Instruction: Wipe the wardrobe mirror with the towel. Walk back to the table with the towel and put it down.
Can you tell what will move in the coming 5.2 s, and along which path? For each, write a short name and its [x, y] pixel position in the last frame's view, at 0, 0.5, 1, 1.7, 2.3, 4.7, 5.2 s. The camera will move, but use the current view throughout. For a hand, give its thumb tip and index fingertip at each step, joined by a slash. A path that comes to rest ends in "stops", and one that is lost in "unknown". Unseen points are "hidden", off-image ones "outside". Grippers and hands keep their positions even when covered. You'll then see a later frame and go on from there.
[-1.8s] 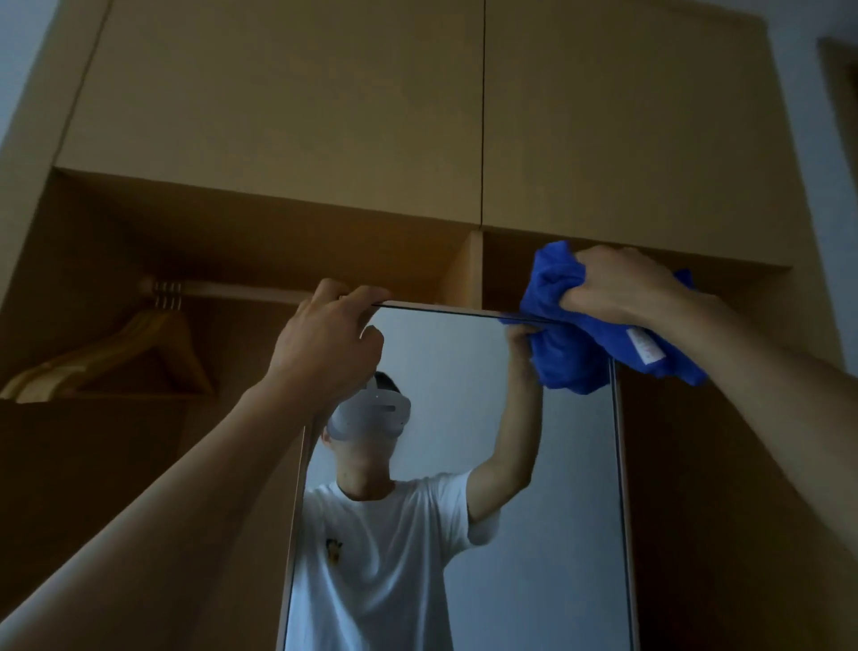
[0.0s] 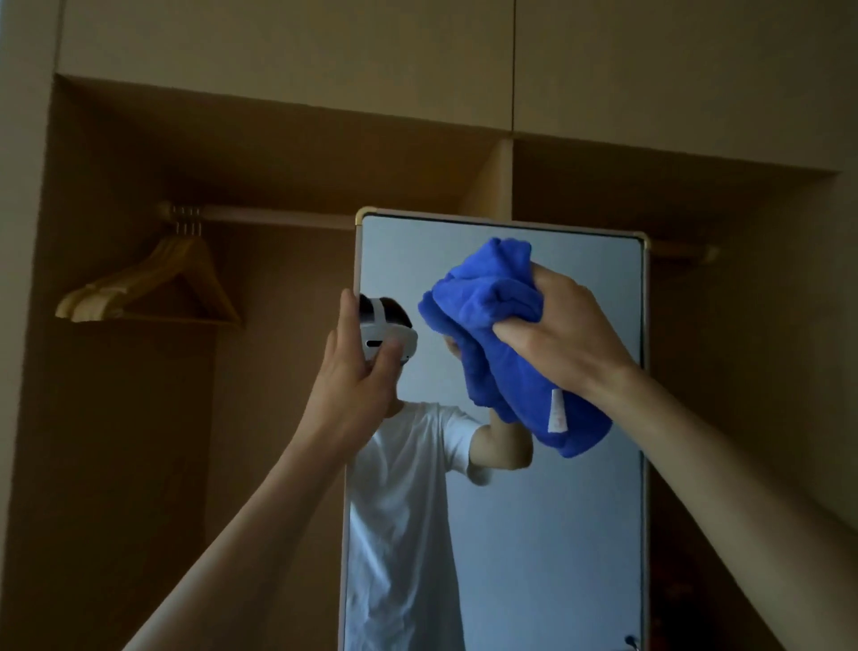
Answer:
framed full-length mirror: [496, 450] [496, 450] [552, 535] [555, 564] [559, 590] [592, 621] [548, 594]
left hand: [399, 337]/[359, 280] [433, 509]/[343, 439] [422, 604]/[341, 537] outside/[344, 571] outside/[346, 616] outside outside

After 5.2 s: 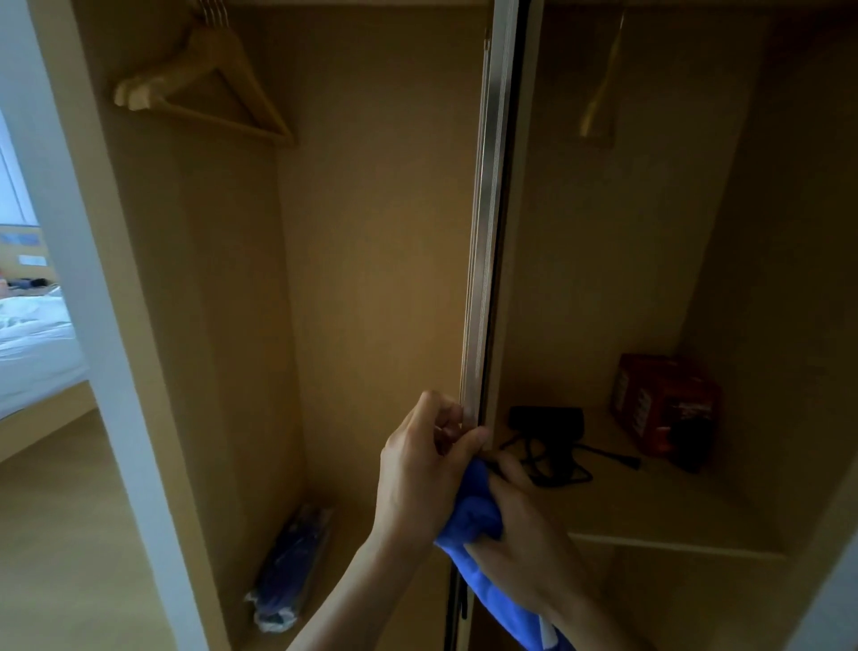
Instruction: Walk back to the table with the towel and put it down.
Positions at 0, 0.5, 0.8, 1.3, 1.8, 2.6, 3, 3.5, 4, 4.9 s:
blue towel: hidden [480, 498] [475, 476] [478, 458] [478, 450] [485, 454] [500, 465] [472, 524] [449, 568] [483, 572]
framed full-length mirror: [479, 315] [473, 304] [473, 307] [474, 303] [475, 294] [475, 288] [464, 305] stops
left hand: [484, 429]/[463, 426] [481, 392]/[460, 393] [479, 375]/[458, 379] [478, 361]/[455, 366] [478, 349]/[458, 356] [472, 351]/[460, 353] [482, 431]/[464, 410] [450, 467]/[444, 456] [430, 509]/[414, 477] [435, 528]/[419, 466]

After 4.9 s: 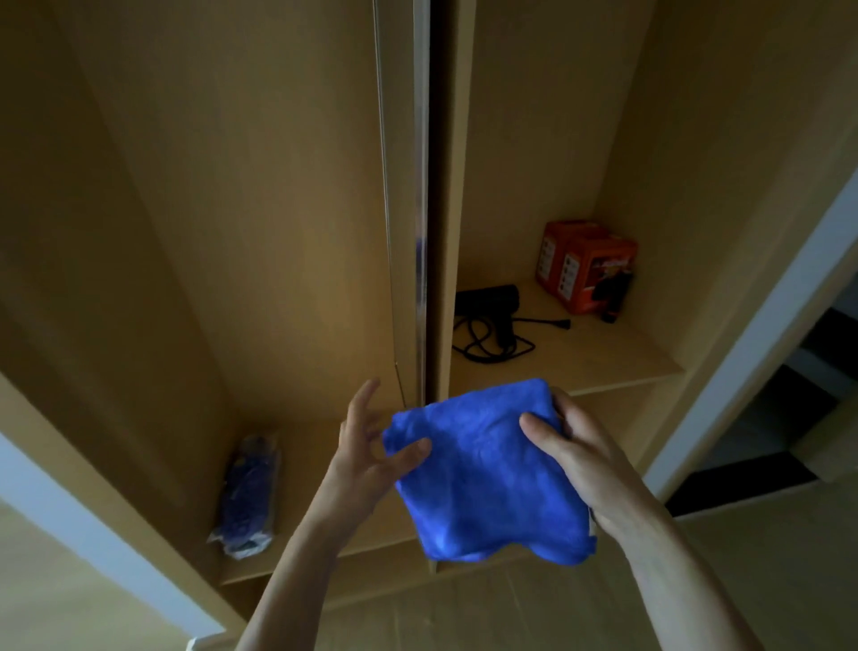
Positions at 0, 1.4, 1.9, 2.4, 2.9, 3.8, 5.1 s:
blue towel: [489, 472] [677, 487] [803, 541] outside outside hidden hidden
left hand: [428, 443]/[391, 383] [619, 432]/[614, 424] [758, 463]/[749, 469] outside unknown
right hand: [518, 411]/[512, 400] [733, 423]/[729, 438] outside outside unknown

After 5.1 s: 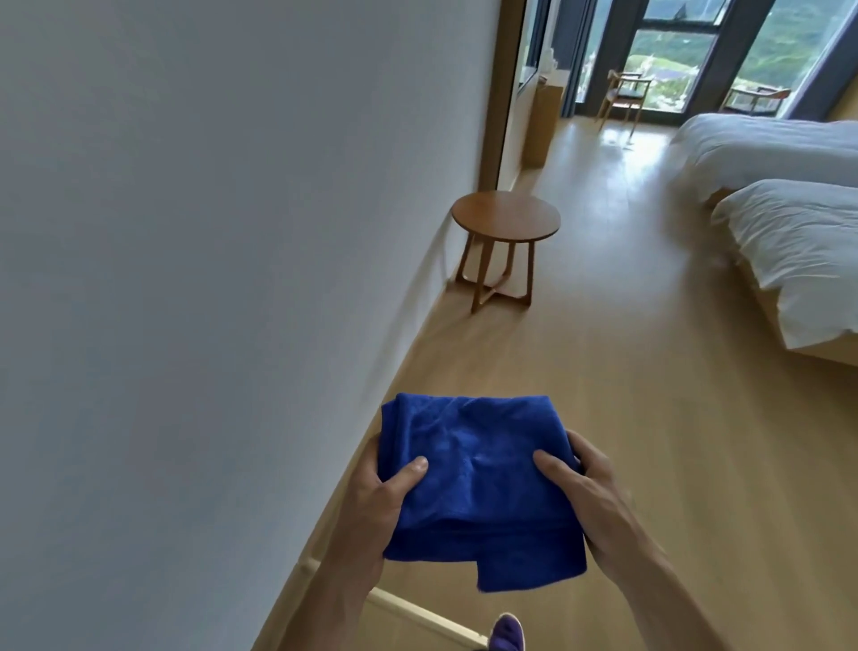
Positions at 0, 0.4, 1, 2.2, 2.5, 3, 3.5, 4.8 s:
blue towel: [480, 486] [538, 366] [553, 288] [555, 172] [562, 169] [558, 147] [548, 141] [508, 172]
left hand: [423, 456]/[413, 426] [491, 346]/[480, 329] [518, 276]/[515, 263] [537, 160]/[526, 162] [546, 157]/[536, 161] [543, 139]/[538, 142] [534, 140]/[528, 141] [499, 179]/[494, 178]
right hand: [536, 454]/[528, 444] [575, 348]/[573, 335] [586, 278]/[585, 269] [576, 170]/[573, 165] [582, 169]/[580, 164] [575, 147]/[573, 143] [559, 140]/[557, 132] [512, 167]/[506, 162]

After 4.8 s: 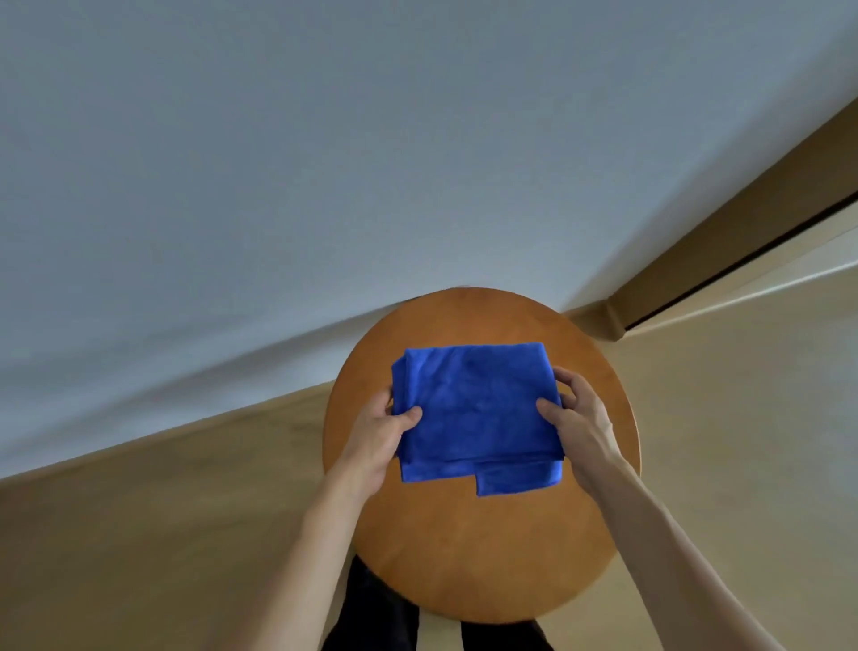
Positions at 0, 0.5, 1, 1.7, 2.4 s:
blue towel: [477, 416] [483, 425] [467, 401] stops
left hand: [421, 410]/[420, 387] [440, 431]/[436, 410] [419, 395]/[416, 401] [467, 397]/[446, 365] [451, 421]/[423, 388]
right hand: [539, 399]/[542, 368] [516, 412]/[514, 400] [500, 378]/[505, 363] [510, 406]/[503, 370] [504, 396]/[509, 362]

